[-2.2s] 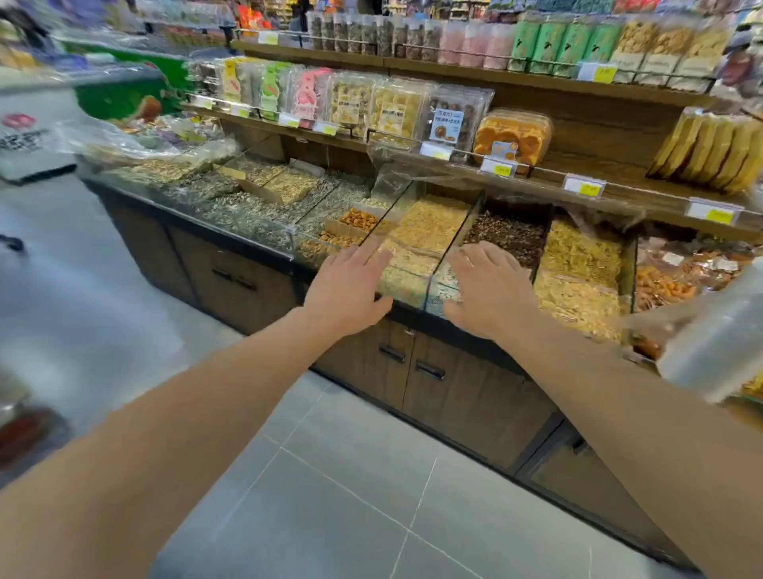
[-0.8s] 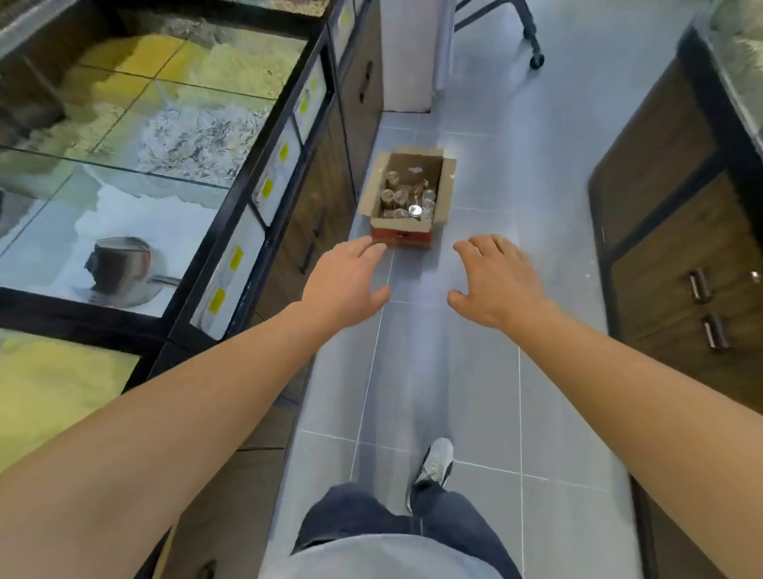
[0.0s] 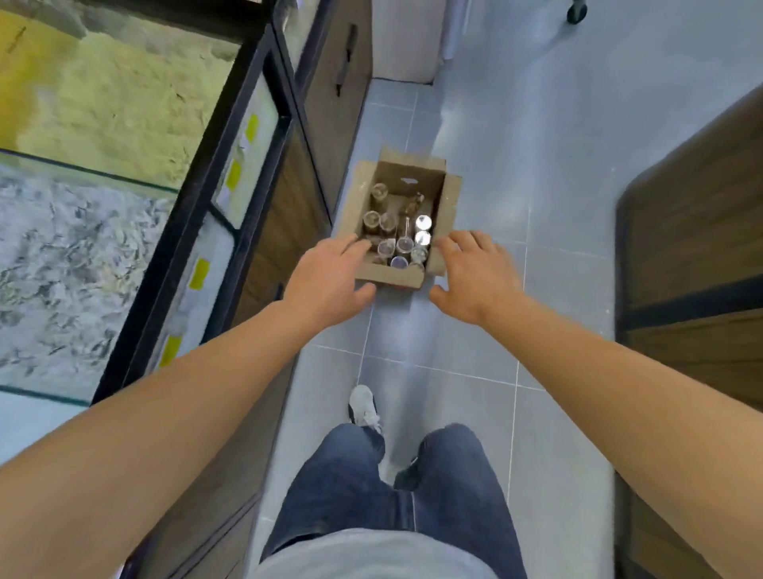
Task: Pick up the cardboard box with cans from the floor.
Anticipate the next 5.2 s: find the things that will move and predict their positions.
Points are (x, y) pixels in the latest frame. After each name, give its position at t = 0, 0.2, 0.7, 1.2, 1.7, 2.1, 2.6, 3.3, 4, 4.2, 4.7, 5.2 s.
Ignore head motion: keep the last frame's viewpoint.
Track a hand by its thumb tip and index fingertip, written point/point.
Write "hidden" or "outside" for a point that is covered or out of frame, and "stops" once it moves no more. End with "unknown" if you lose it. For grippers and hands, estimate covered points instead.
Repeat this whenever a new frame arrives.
open cardboard box: (401, 220) (401, 220) (401, 220) (400, 223) (402, 227) (423, 209) (527, 185) (617, 333) outside outside outside outside
left hand: (373, 283)/(364, 238) (385, 212)/(377, 178) (392, 180)/(385, 163) (375, 214)/(372, 194) (362, 219)/(366, 191) (378, 190)/(388, 159) (475, 125)/(515, 92) (650, 232)/(731, 254) outside outside outside outside
right hand: (433, 283)/(437, 238) (439, 232)/(447, 200) (438, 194)/(442, 180) (427, 220)/(440, 206) (434, 229)/(443, 207) (463, 213)/(474, 185) (586, 207)/(627, 176) (614, 405)/(713, 436) outside outside outside outside

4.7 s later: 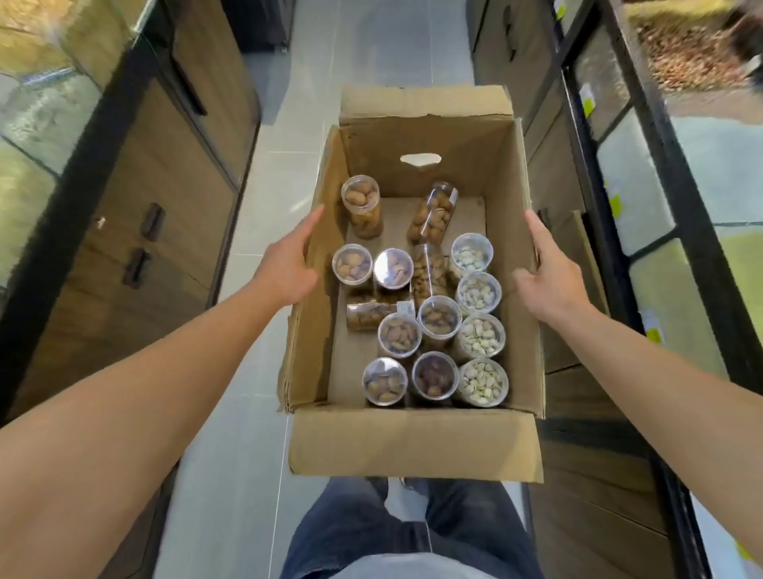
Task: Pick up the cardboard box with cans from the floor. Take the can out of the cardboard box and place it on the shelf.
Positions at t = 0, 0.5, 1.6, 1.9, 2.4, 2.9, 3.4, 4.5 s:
open cardboard box: (417, 278) (455, 169) (447, 67) (448, 74) (437, 115) (434, 126) stops
clear can of pistachios: (470, 255) (470, 255) (470, 255) (470, 255) (470, 255) (470, 255) (470, 255) (431, 97)
clear can of pistachios: (477, 294) (477, 294) (477, 294) (477, 294) (477, 294) (477, 294) (477, 294) (450, 127)
left hand: (321, 266)/(320, 201) (387, 135)/(392, 84) (402, 40)/(408, 9) (409, 52)/(414, 29) (407, 98)/(411, 81) (407, 113)/(410, 95) (444, 113)/(448, 101) (431, 102)/(429, 89)
right hand: (525, 270)/(534, 209) (545, 146)/(554, 97) (496, 41)/(500, 13) (492, 52)/(494, 29) (470, 100)/(473, 82) (462, 114)/(467, 96) (455, 123)/(454, 119) (455, 128)/(451, 122)

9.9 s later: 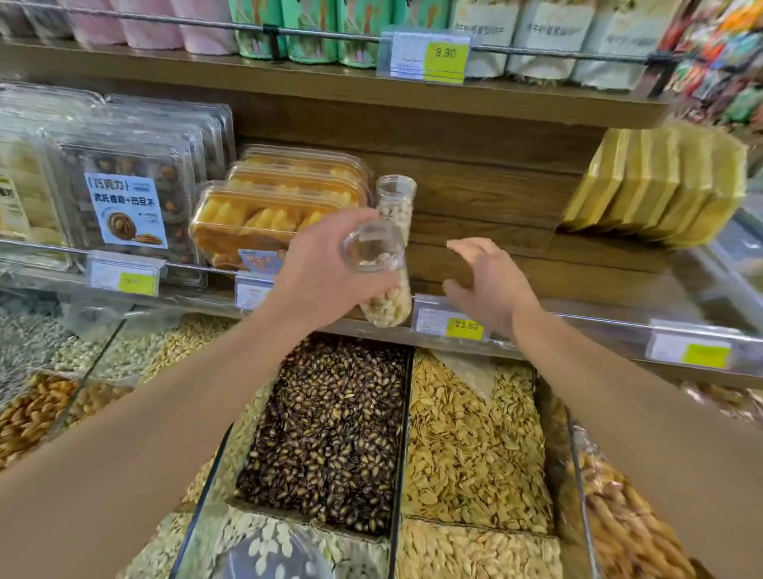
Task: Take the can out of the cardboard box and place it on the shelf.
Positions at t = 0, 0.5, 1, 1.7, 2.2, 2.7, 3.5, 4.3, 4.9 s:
clear can of pistachios: (380, 275) (457, 231) (443, 224) (437, 216) (437, 216) hidden hidden hidden hidden
left hand: (398, 273)/(381, 208) (480, 227)/(469, 186) (455, 214)/(449, 188) (453, 283)/(451, 233) outside unknown
right hand: (446, 280)/(450, 241) (517, 300)/(522, 257) (491, 276)/(493, 241) (497, 311)/(507, 264) outside unknown

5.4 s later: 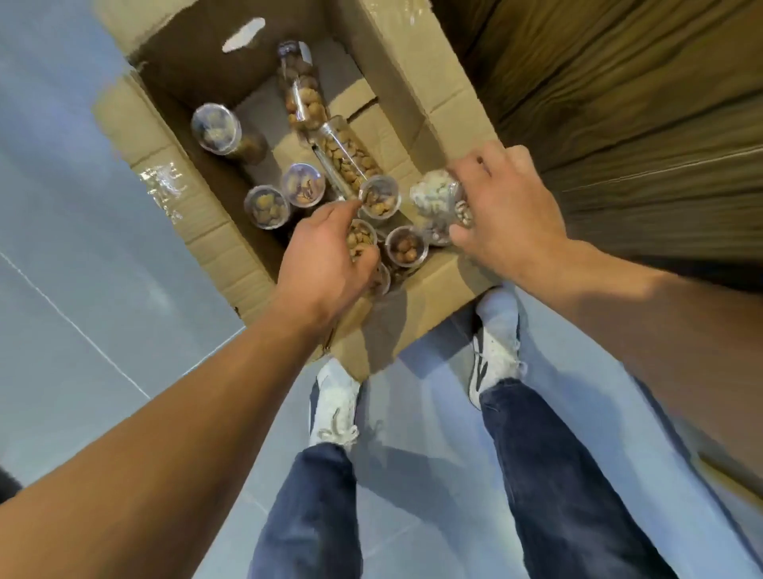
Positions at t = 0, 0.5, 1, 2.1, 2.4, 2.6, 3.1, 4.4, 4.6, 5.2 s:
clear can of pistachios: (441, 196) (551, 318) (491, 304) (754, 566) hidden hidden hidden hidden hidden hidden
clear can of pistachios: (439, 232) (439, 232) (448, 234) (458, 483) hidden hidden hidden hidden hidden hidden
left hand: (370, 244)/(355, 195) (426, 256)/(442, 207) (431, 252)/(462, 224) outside/(433, 395) unknown
right hand: (456, 223)/(456, 167) (555, 342)/(582, 296) (490, 319)/(509, 289) outside unknown

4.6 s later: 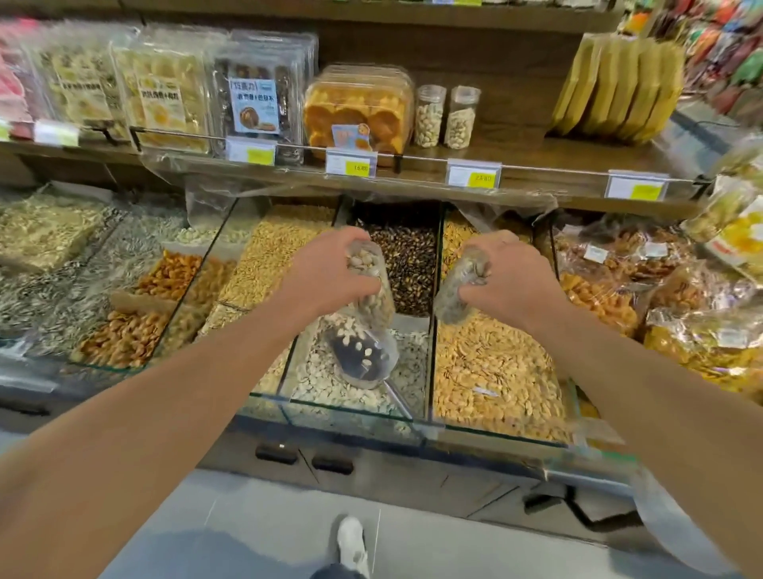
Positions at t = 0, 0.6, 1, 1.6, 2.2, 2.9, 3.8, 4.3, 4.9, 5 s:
clear can of pistachios: (460, 286) (475, 118) (442, 112) (424, 130) (426, 131) (428, 131) (428, 131) (428, 131) hidden hidden
clear can of pistachios: (371, 284) (407, 170) (405, 155) (401, 156) (459, 103) (465, 127) (458, 132) (458, 132) hidden hidden
left hand: (378, 280)/(370, 230) (417, 166)/(408, 135) (413, 152)/(405, 125) (407, 154)/(400, 127) (467, 100)/(464, 66) (477, 119)/(461, 108) (466, 228)/(474, 194) (459, 471)/(487, 434) outside outside
right hand: (463, 286)/(462, 241) (476, 112)/(484, 76) (443, 108)/(446, 79) (418, 114)/(422, 97) (485, 153)/(492, 129) (492, 162)/(500, 139) (503, 234)/(519, 202) (485, 535)/(527, 496) unknown

